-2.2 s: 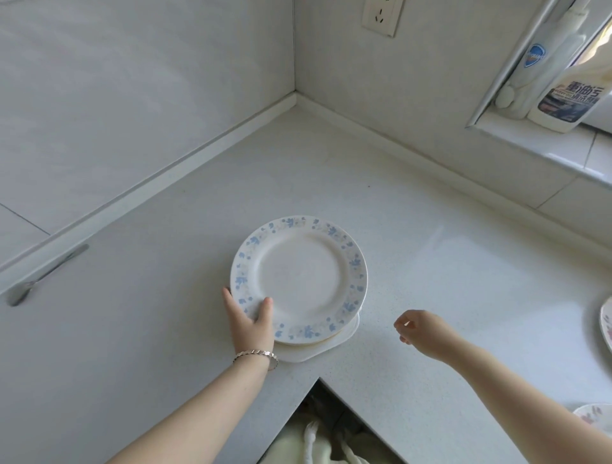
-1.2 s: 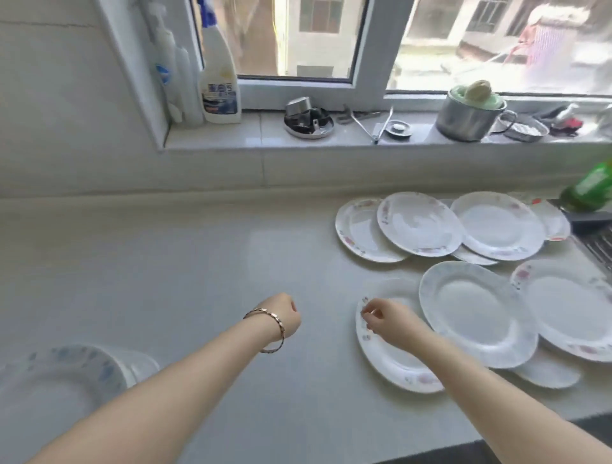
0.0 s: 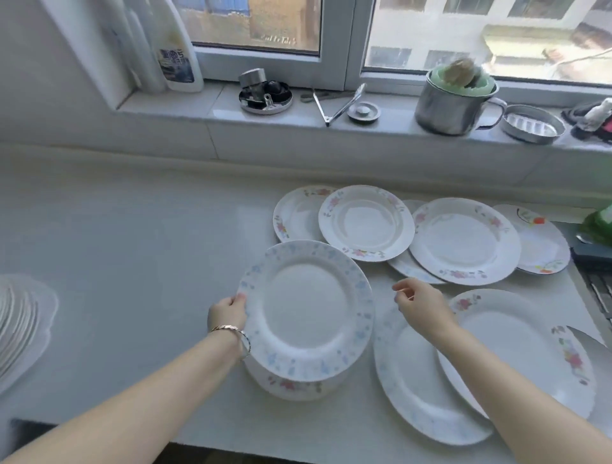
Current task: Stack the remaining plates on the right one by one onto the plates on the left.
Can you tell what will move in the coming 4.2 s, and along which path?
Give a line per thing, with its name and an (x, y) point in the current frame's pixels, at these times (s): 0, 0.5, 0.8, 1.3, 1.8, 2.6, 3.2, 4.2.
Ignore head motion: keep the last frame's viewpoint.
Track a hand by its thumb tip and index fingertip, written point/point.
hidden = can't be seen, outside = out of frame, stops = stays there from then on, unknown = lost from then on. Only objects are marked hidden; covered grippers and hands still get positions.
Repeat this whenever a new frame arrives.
white plate with blue floral rim: (305, 309) (10, 275) outside outside outside outside stops
white plate with pink flowers: (295, 385) (295, 385) (295, 385) (295, 385) (295, 385) (295, 385) (295, 385) (98, 267)
left hand: (242, 296)/(245, 311) outside outside outside outside outside (214, 331)/(219, 338) (43, 283)/(49, 291)
right hand: (402, 294)/(391, 290) (179, 272)/(178, 270) (84, 281)/(84, 282) (64, 279)/(67, 282) (66, 290)/(74, 292) (88, 303)/(93, 306) (290, 309)/(286, 311) (249, 286)/(247, 285)

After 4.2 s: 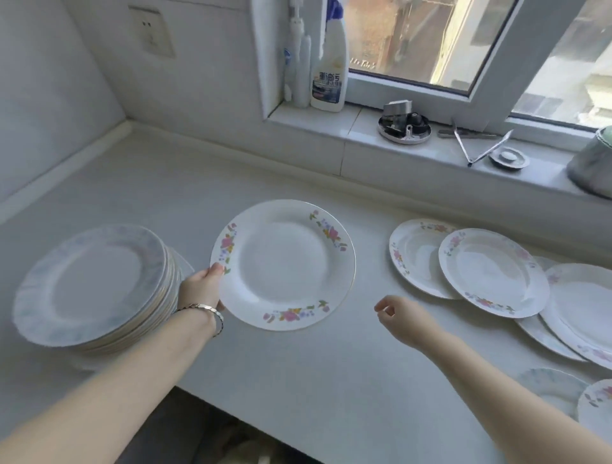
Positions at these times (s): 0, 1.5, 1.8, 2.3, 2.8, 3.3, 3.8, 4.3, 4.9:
white plate with pink flowers: (283, 265) (93, 284) (96, 284) (85, 282) stops
white plate with pink flowers: (492, 272) (492, 272) (492, 272) (492, 272) (492, 272) (490, 270) (479, 235) (241, 226) (109, 273)
left hand: (221, 265)/(229, 274) (44, 292)/(7, 323) (48, 284)/(23, 281) (250, 278)/(250, 284) (408, 286)/(415, 285) (457, 273)/(462, 271) (426, 237)/(436, 234) (183, 243)/(184, 240) (24, 294)/(19, 291)
right hand: (383, 311)/(375, 308) (215, 277)/(213, 280) (215, 277)/(215, 281) (312, 301)/(307, 303) (501, 330)/(487, 329) (534, 337)/(519, 334) (497, 327)/(486, 327) (327, 280)/(322, 281) (220, 265)/(215, 269)

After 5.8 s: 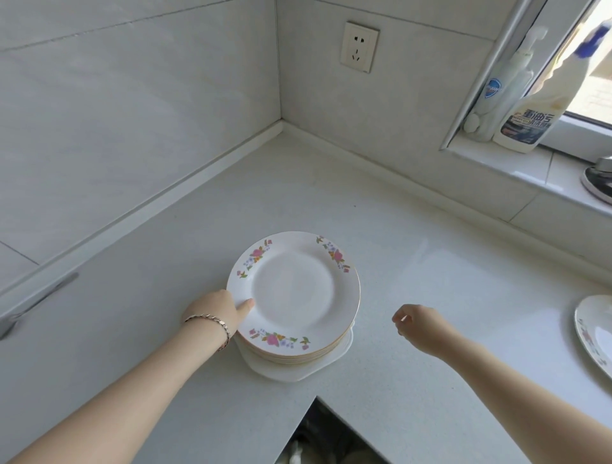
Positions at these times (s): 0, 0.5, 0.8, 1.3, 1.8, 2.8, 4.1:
white plate with pink flowers: (293, 293) (263, 282) (263, 282) (263, 282) (263, 282) (263, 282) hidden
white plate with pink flowers: (597, 333) (597, 333) (597, 333) outside outside (320, 298) (277, 342)
left hand: (250, 295)/(228, 315) (384, 288)/(384, 296) (491, 322)/(487, 326) (529, 331)/(543, 339) (507, 310)/(518, 317) (206, 286)/(217, 291) (478, 327)/(478, 336)
right hand: (402, 320)/(391, 321) (458, 361)/(446, 361) (587, 410)/(571, 407) outside outside (364, 307)/(364, 286) (594, 444)/(577, 448)

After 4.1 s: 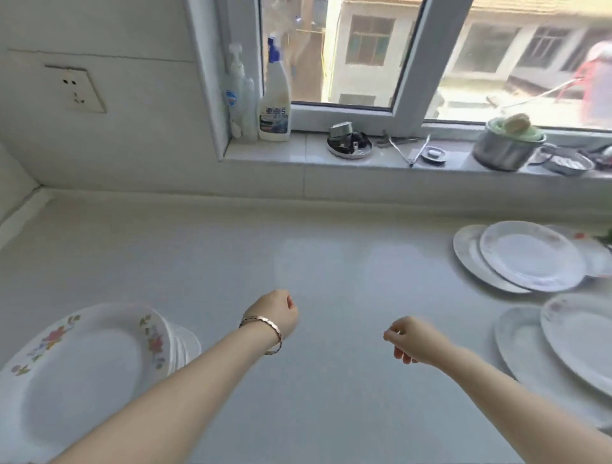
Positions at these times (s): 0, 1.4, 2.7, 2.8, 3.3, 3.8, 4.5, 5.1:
white plate with pink flowers: (583, 340) (562, 337) (126, 346) (106, 356) (92, 385) (89, 383) (74, 388) (74, 388)
left hand: (286, 302)/(290, 309) (539, 318)/(549, 318) (35, 400)/(41, 414) (24, 411)/(26, 424) (7, 445)/outside (15, 435)/outside (180, 320)/(188, 317) (427, 305)/(427, 313)
right hand: (388, 334)/(384, 344) outside (261, 316)/(259, 326) (256, 317)/(253, 327) (243, 313)/(240, 324) (242, 326)/(242, 337) (301, 320)/(299, 330) (510, 327)/(502, 333)

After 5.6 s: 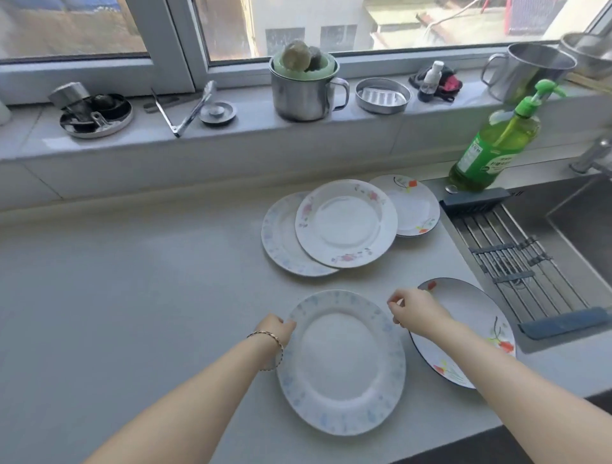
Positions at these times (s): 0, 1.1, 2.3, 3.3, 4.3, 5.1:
white plate with blue floral rim: (341, 362) (130, 308) outside outside outside outside
left hand: (292, 323)/(283, 332) (19, 340)/(23, 360) outside outside outside (208, 277)/(213, 283)
right hand: (394, 303)/(387, 309) (266, 289)/(264, 295) outside outside (46, 365)/(45, 374) (370, 243)/(377, 252)

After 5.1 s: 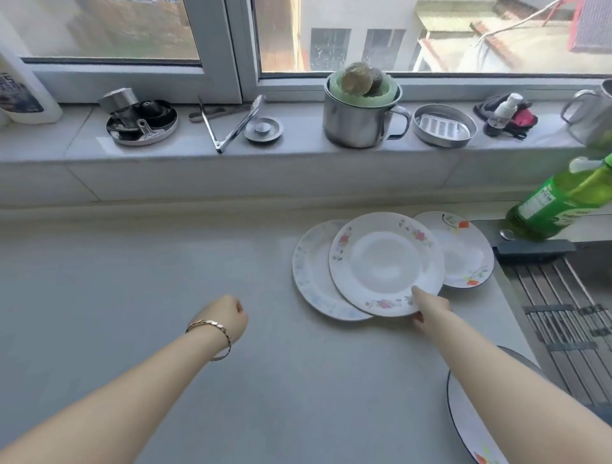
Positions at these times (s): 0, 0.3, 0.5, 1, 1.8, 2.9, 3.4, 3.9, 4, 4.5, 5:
white plate with pink flowers: (386, 264) (387, 264) (379, 268) (162, 305) outside outside stops
white plate with blue floral rim: (320, 272) (320, 272) (320, 272) (320, 272) (320, 272) (320, 272) (320, 272) (348, 269) (347, 268) (230, 292) outside
left hand: (233, 308)/(238, 316) (224, 309)/(231, 315) (211, 321)/(219, 326) outside outside outside (130, 337)/(129, 349) (188, 324)/(193, 334) (181, 326)/(185, 336) outside outside
right hand: (410, 290)/(416, 299) (415, 279)/(423, 280) (409, 283)/(417, 276) (193, 303)/(193, 298) outside outside (336, 345)/(330, 353) (364, 301)/(372, 302) (363, 302)/(371, 299) (258, 321)/(260, 304) outside

